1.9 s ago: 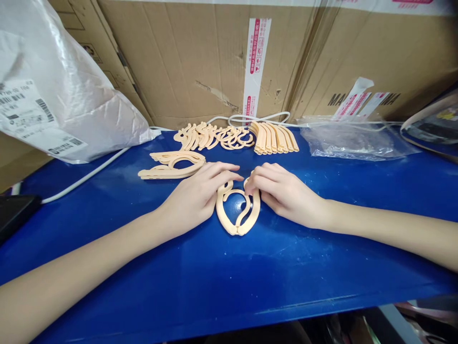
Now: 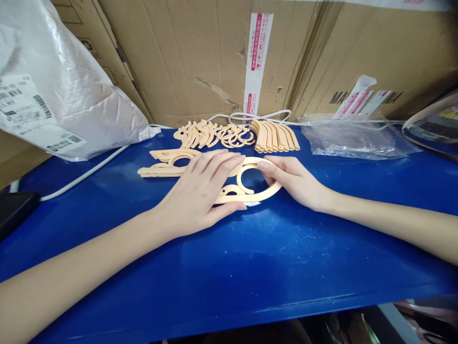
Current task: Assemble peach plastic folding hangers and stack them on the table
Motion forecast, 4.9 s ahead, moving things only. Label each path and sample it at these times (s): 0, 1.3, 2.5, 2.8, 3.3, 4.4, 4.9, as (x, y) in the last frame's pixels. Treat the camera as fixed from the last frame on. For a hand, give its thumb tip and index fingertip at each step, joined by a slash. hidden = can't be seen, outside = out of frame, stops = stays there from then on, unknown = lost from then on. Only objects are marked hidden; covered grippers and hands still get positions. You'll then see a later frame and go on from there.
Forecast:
assembled peach folding hanger: (243, 183) (204, 147) (176, 158) stops
left hand: (246, 205)/(245, 161) (211, 169)/(209, 117) (173, 170)/(178, 143) (175, 170)/(178, 144) (176, 170)/(179, 143) (157, 153)/(158, 149) (156, 153)/(156, 146)
right hand: (258, 165)/(268, 181) (259, 174)/(259, 179) (252, 188)/(246, 182) stops

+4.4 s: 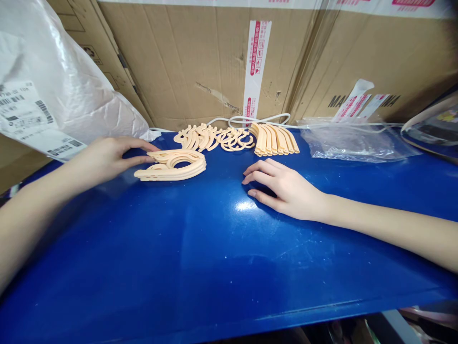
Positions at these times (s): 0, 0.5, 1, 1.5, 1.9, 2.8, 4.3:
left hand: (158, 157)/(158, 153) (156, 157)/(156, 150) (142, 156)/(139, 150) (143, 177)/(139, 173) (143, 178)/(140, 173) (235, 188)/(233, 167) unknown
right hand: (251, 193)/(244, 187) (252, 193)/(245, 186) (252, 193)/(245, 187) (252, 192)/(245, 186) (252, 192)/(245, 186) (251, 192)/(247, 186) (283, 142)/(282, 147)

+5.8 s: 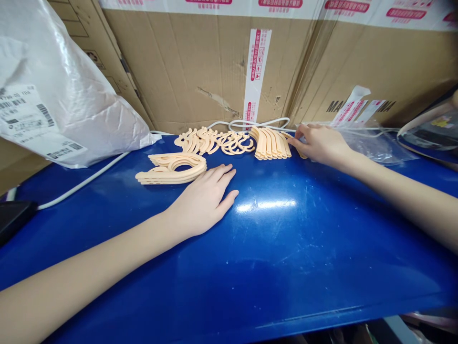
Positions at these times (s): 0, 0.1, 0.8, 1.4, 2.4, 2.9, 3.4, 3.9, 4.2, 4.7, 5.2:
curved peach hanger arm: (291, 140) (291, 140) (291, 140) (290, 143) (284, 132) (256, 191) (254, 196) (253, 205) (259, 213) (259, 220) (260, 221)
curved peach hanger arm: hidden hidden hidden hidden (285, 128) (257, 185) (255, 191) (254, 199) (255, 205) (258, 212) (258, 214)
right hand: (289, 140)/(296, 140) (287, 141)/(296, 141) (286, 141)/(296, 144) (290, 142)/(295, 141) (292, 142)/(296, 128) (265, 195)/(261, 184) (259, 202)/(256, 193) (257, 215)/(259, 203) (258, 209)/(260, 204) (256, 175)/(257, 176) (238, 150)/(240, 152)

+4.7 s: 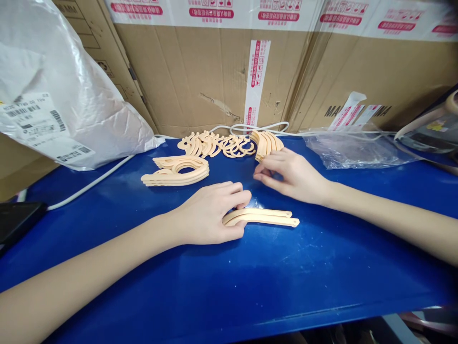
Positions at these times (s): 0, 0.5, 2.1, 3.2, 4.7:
peach hanger hook: hidden hidden (232, 185) (226, 187) (223, 192)
notched peach hanger shoulder pieces: (183, 145) (183, 145) hidden (183, 145) (255, 167)
left hand: (243, 222)/(237, 216) (240, 223)/(235, 214) (197, 127)/(187, 132) (196, 142)/(182, 138) (254, 162)/(234, 163)
right hand: (257, 177)/(257, 178) (239, 153)/(242, 155) (242, 194)/(243, 193) (241, 196)/(235, 197) (249, 181)/(264, 182)

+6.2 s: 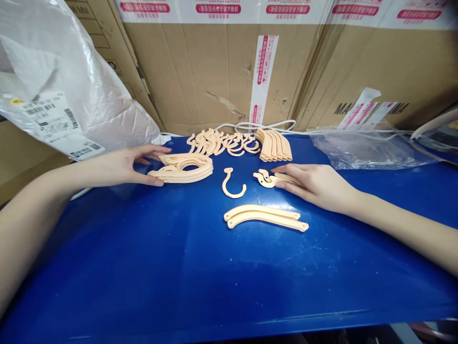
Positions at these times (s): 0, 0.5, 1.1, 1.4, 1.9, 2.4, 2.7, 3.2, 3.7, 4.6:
peach hanger hook: (226, 190) (226, 190) (226, 190) (226, 190) (226, 190) (226, 190) (226, 190) (237, 194) stops
notched peach hanger shoulder pieces: (270, 180) (272, 178) (273, 177) (273, 177) (274, 178) (274, 178) (277, 179) (281, 180) stops
left hand: (168, 179)/(171, 151) (167, 179)/(171, 150) (162, 180)/(167, 141) (159, 181)/(165, 144) (161, 180)/(165, 145) (163, 179)/(166, 141) (184, 180)/(180, 134) (236, 192)/(243, 192) (234, 192)/(236, 188) (234, 192)/(235, 189)
right hand: (279, 185)/(273, 175) (281, 183)/(273, 177) (281, 182)/(273, 177) (282, 182)/(273, 177) (282, 182)/(273, 177) (283, 179)/(274, 177) (284, 178)/(279, 178) (285, 178)/(287, 180) (291, 179)/(306, 184) (279, 185)/(273, 178)

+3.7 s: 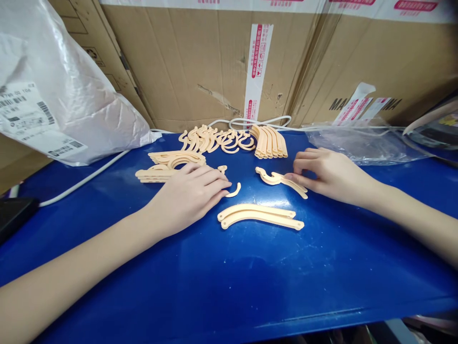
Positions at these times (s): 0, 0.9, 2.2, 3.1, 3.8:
peach hanger hook: (228, 194) (229, 194) (230, 191) (232, 188) (251, 208)
notched peach hanger shoulder pieces: (278, 179) (276, 177) (267, 176) (266, 176) (256, 170)
left hand: (227, 191)/(229, 187) (226, 192)/(229, 188) (224, 193)/(228, 190) (222, 189)/(227, 187) (245, 221)/(244, 217)
right hand: (287, 177)/(302, 181) (274, 183)/(268, 175) (278, 181)/(263, 176) (280, 184)/(267, 180) (255, 188)/(249, 190)

